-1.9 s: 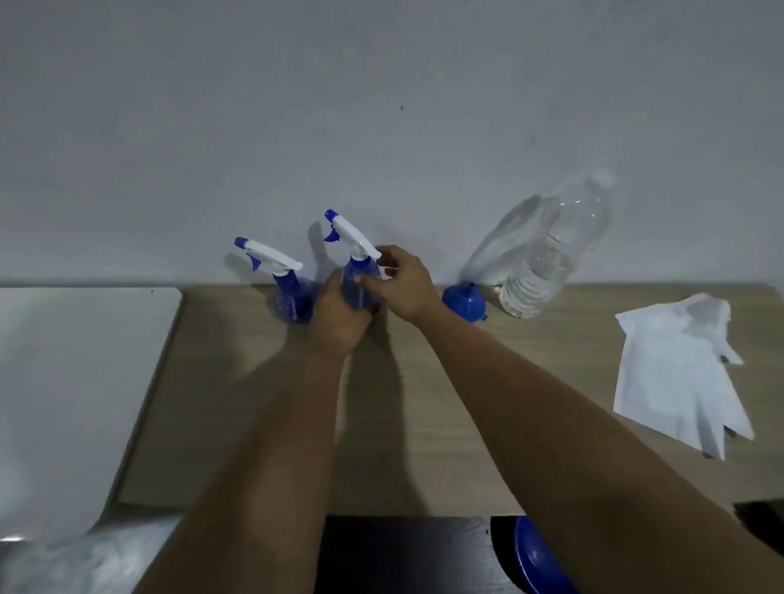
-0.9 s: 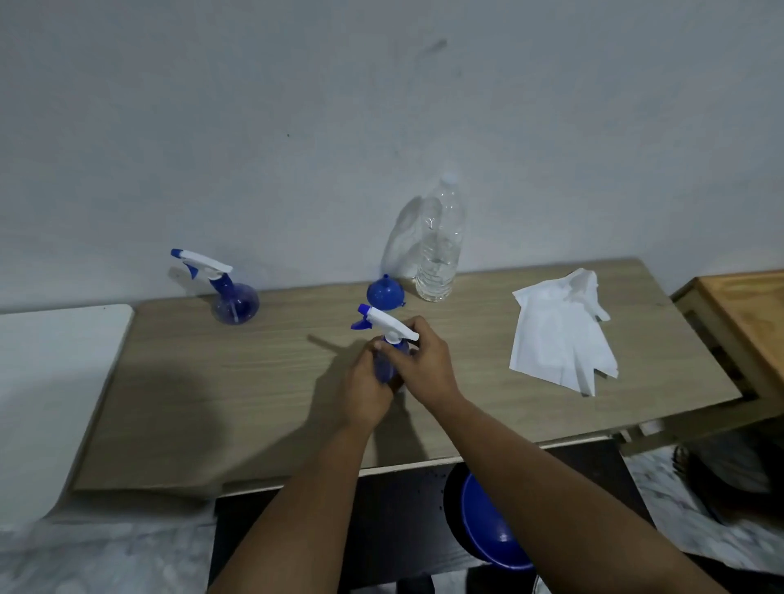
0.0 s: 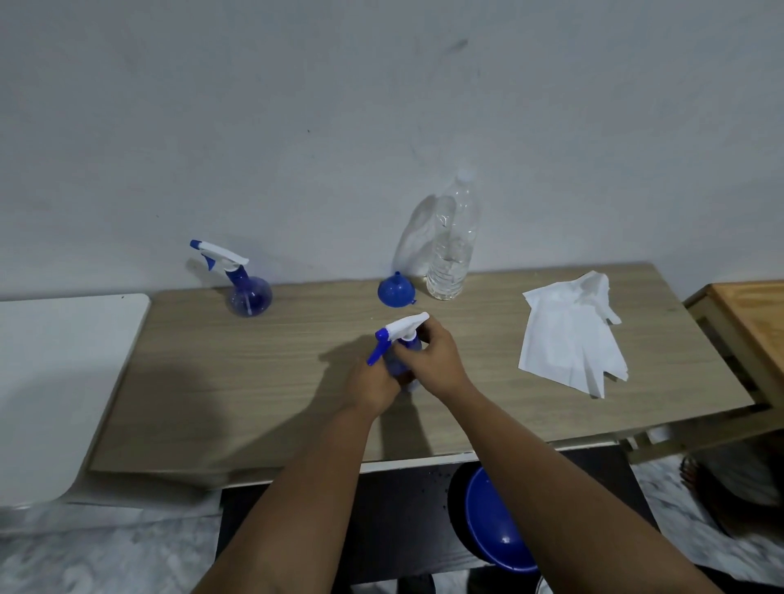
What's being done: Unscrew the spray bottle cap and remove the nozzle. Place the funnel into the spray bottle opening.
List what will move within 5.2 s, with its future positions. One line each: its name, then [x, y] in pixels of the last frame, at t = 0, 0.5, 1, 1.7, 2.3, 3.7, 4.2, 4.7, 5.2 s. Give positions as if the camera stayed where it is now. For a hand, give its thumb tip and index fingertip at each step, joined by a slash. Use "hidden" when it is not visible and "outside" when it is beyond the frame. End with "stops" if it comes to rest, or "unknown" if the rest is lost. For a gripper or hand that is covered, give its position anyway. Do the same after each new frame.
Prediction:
blue translucent spray bottle: [402, 363] [402, 361] [400, 364] [403, 362] [402, 362] [393, 347] [406, 357] stops
white and blue spray nozzle: [401, 331] [402, 329] [403, 331] [458, 280] [446, 342] [451, 347] stops
blue plastic funnel: [396, 289] [396, 289] [396, 289] [396, 289] [396, 289] [403, 287] [407, 305] [407, 318] [418, 316]
left hand: [394, 375]/[401, 362] [407, 372]/[406, 358] [404, 375]/[402, 352] [420, 380]/[402, 350] [416, 377]/[399, 343] [406, 369]/[390, 343] [420, 376]/[404, 349] [410, 374]/[408, 345] [359, 285]/[346, 262]
right hand: [395, 346]/[401, 329] [398, 350]/[403, 331] [404, 350]/[397, 336] [457, 300]/[463, 313] [443, 326]/[452, 311] [386, 287]/[410, 272] [404, 327]/[418, 280] [399, 348]/[413, 292] [476, 207]/[481, 200]

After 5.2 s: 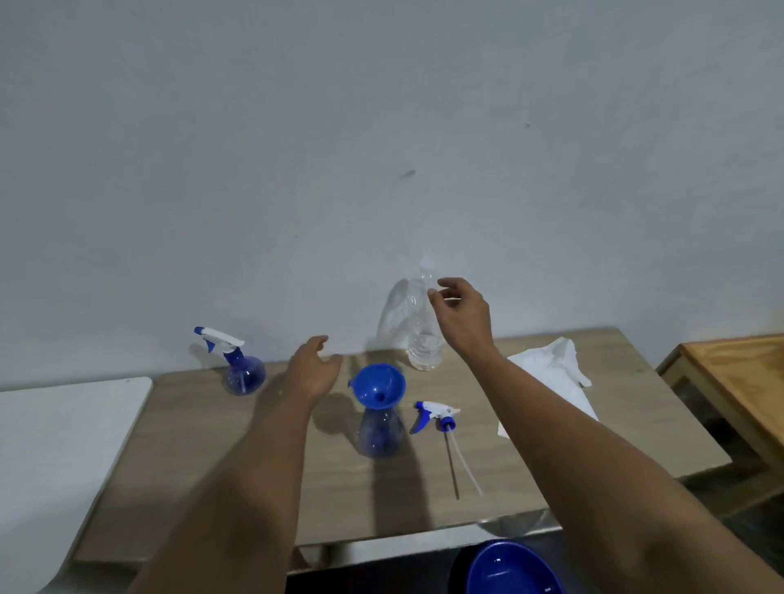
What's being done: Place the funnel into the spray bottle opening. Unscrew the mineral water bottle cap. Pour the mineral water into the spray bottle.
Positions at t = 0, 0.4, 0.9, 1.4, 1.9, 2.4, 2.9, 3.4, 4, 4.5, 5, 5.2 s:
clear plastic water bottle: [424, 323] [425, 315] [453, 323] [489, 385] [482, 388] [481, 389] [480, 388] [480, 387] [482, 385] [477, 384] [486, 360] [476, 366]
small white bottle cap: [425, 265] [426, 265] [468, 269] [502, 320] [490, 329] [488, 330] [488, 329] [494, 393] [500, 455] stops
left hand: [338, 360]/[328, 341] [432, 306]/[403, 275] [477, 318]/[449, 284] [514, 375]/[482, 334] [507, 382]/[480, 337] [503, 383]/[478, 338] [503, 383]/[475, 337] [502, 386]/[478, 339] [509, 387]/[475, 328] [423, 406]/[389, 345] [404, 433]/[366, 364] [401, 428]/[374, 374]
right hand: [431, 291]/[437, 284] [417, 269]/[427, 259] [459, 274]/[465, 269] [491, 325]/[498, 317] [475, 336]/[484, 332] [476, 338]/[478, 325] [474, 337]/[480, 328] [531, 372]/[532, 389] [522, 436]/[521, 430] [449, 386]/[485, 352] [462, 344]/[498, 327] [451, 344]/[487, 305]

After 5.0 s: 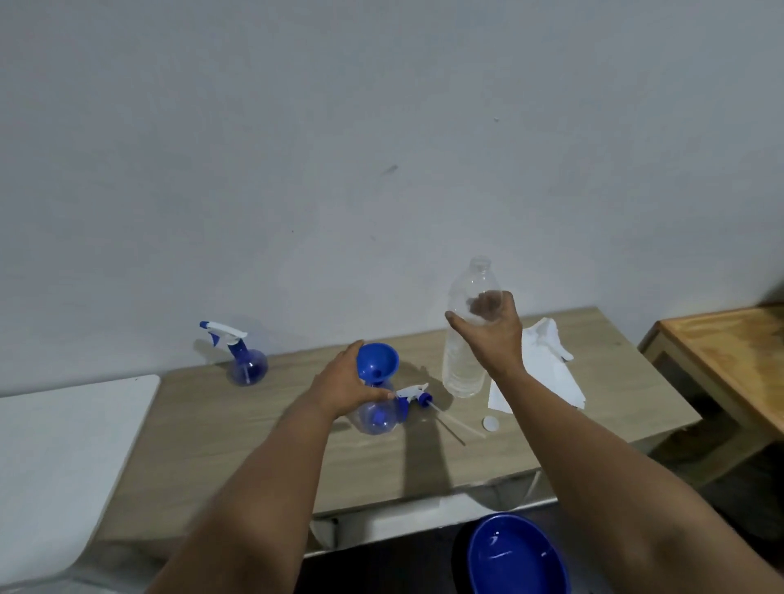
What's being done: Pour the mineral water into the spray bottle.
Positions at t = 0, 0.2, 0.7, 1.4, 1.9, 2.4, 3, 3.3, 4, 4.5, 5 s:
clear plastic water bottle: [470, 331] [459, 335] [437, 378] [466, 413] [470, 405] [467, 402] [468, 398] stops
left hand: [400, 398]/[363, 343] [396, 394]/[370, 352] [388, 391]/[372, 356] stops
right hand: [448, 316]/[479, 299] [437, 315]/[467, 279] [416, 344]/[433, 307] [423, 396]/[422, 362] [426, 397]/[424, 362] [425, 397]/[423, 359] [429, 396]/[427, 358] [427, 394]/[425, 353] [428, 394]/[427, 354] [429, 401]/[427, 359] [427, 386]/[423, 350]

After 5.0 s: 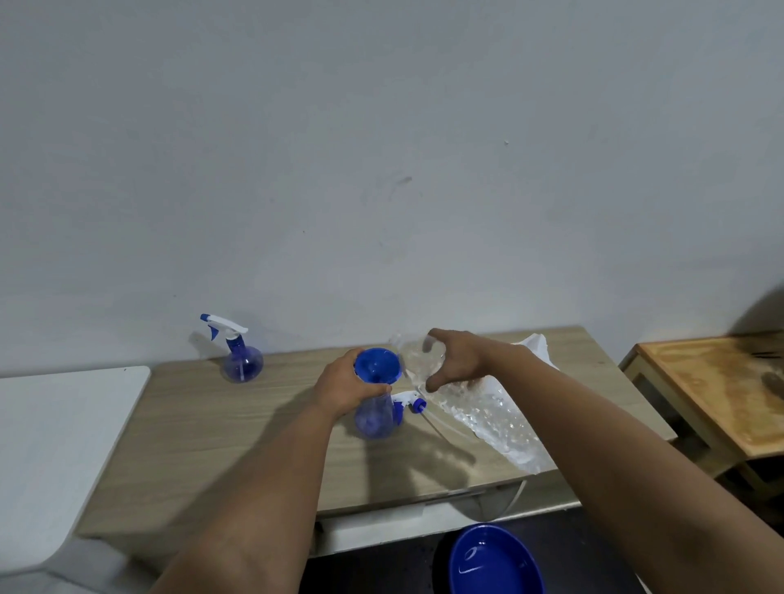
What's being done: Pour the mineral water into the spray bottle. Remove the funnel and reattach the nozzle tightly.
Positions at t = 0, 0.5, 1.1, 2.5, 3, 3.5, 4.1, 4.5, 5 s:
blue translucent spray bottle: [375, 415] [378, 414] [376, 408] [376, 411] [370, 396] [365, 395] [367, 403] [368, 408] [367, 410]
white and blue spray nozzle: [407, 399] [407, 399] [407, 399] [407, 399] [407, 399] [407, 399] [403, 393] [390, 338] [374, 291]
blue plastic funnel: [377, 366] [383, 363] [385, 354] [363, 353] [377, 320] [375, 353] [372, 366] stops
clear plastic water bottle: [477, 400] [469, 337] [448, 341] [445, 329] stops
left hand: [391, 391]/[377, 359] [391, 390]/[376, 357] [390, 387]/[375, 353] [381, 402]/[374, 395] [380, 394]/[378, 374] [372, 400]/[373, 372] [377, 404]/[370, 381] [366, 416]/[368, 393] [374, 408]/[369, 389]
right hand: [430, 388]/[426, 354] [453, 320]/[470, 293] [428, 333]/[461, 308] [370, 388]/[372, 358] [378, 347]/[391, 321] [365, 381]/[384, 365] [420, 409]/[423, 404] [397, 361]/[403, 364] [373, 311]/[376, 302]

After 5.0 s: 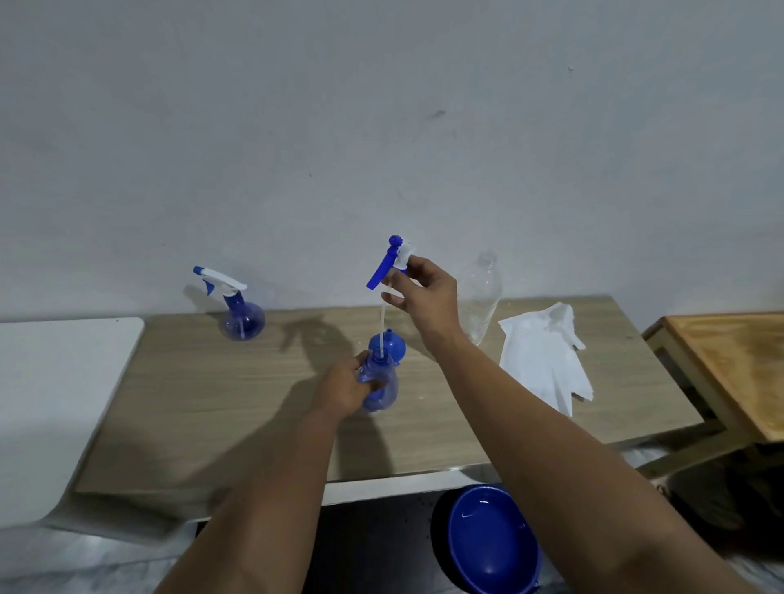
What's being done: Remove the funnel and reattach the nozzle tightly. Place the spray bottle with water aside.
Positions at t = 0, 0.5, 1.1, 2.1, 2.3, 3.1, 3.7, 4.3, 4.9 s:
blue translucent spray bottle: [379, 383] [377, 384] [378, 385] [380, 387] [380, 387] [382, 387] [380, 389] [366, 410] [389, 517]
white and blue spray nozzle: [396, 257] [374, 331] [376, 342] [380, 344] [379, 343] [382, 346] [381, 346] [339, 336] [332, 437]
left hand: [386, 383]/[381, 361] [385, 384]/[376, 374] [378, 385]/[376, 379] [380, 384]/[377, 379] [378, 388]/[378, 379] [388, 384]/[378, 381] [377, 394]/[380, 388] [372, 415]/[358, 383] [266, 468]/[231, 433]
right hand: [391, 278]/[395, 267] [379, 353]/[384, 342] [377, 363]/[378, 350] [378, 366]/[388, 354] [377, 364]/[381, 346] [376, 365]/[386, 349] [376, 366]/[379, 351] [328, 351]/[311, 347] [319, 449]/[333, 456]

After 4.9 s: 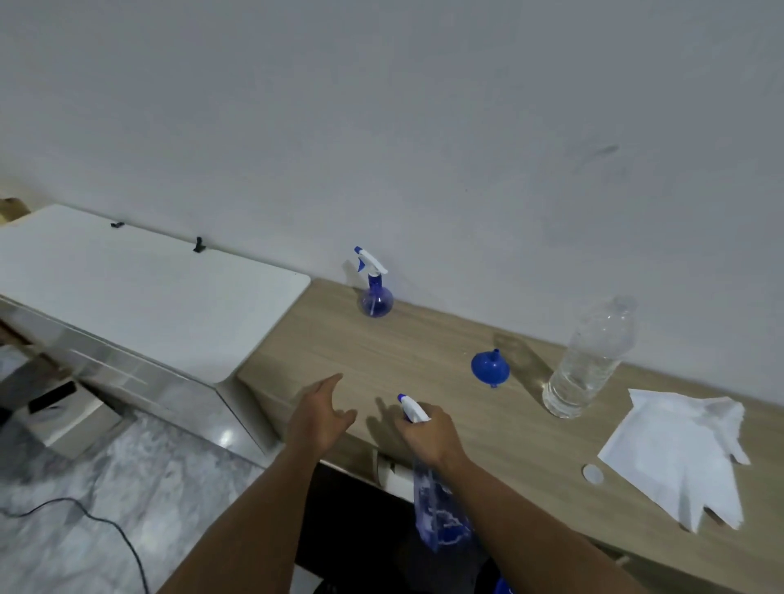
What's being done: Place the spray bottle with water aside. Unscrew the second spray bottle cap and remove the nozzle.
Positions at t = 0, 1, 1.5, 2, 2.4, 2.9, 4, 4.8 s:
blue translucent spray bottle: [439, 508] [427, 475] [413, 343] [416, 284] [408, 300] stops
white and blue spray nozzle: [413, 409] [401, 379] [414, 272] [418, 231] [411, 260] stops
blue spray bottle with white trigger head: [376, 298] [376, 298] [376, 298] [376, 298] [377, 300] [376, 298] [509, 389] [487, 424]
left hand: [355, 414]/[340, 376] [359, 396]/[344, 366] [422, 355]/[412, 331] [416, 292]/[410, 268] [382, 304]/[369, 290] [378, 286]/[375, 292] [509, 392]/[507, 385] [491, 416]/[489, 414]
right hand: [400, 417]/[408, 431] [389, 384]/[400, 393] [395, 274]/[405, 279] [410, 253]/[417, 253] [404, 278]/[415, 271] [410, 282]/[426, 269] [512, 361]/[518, 359] [492, 402]/[499, 397]

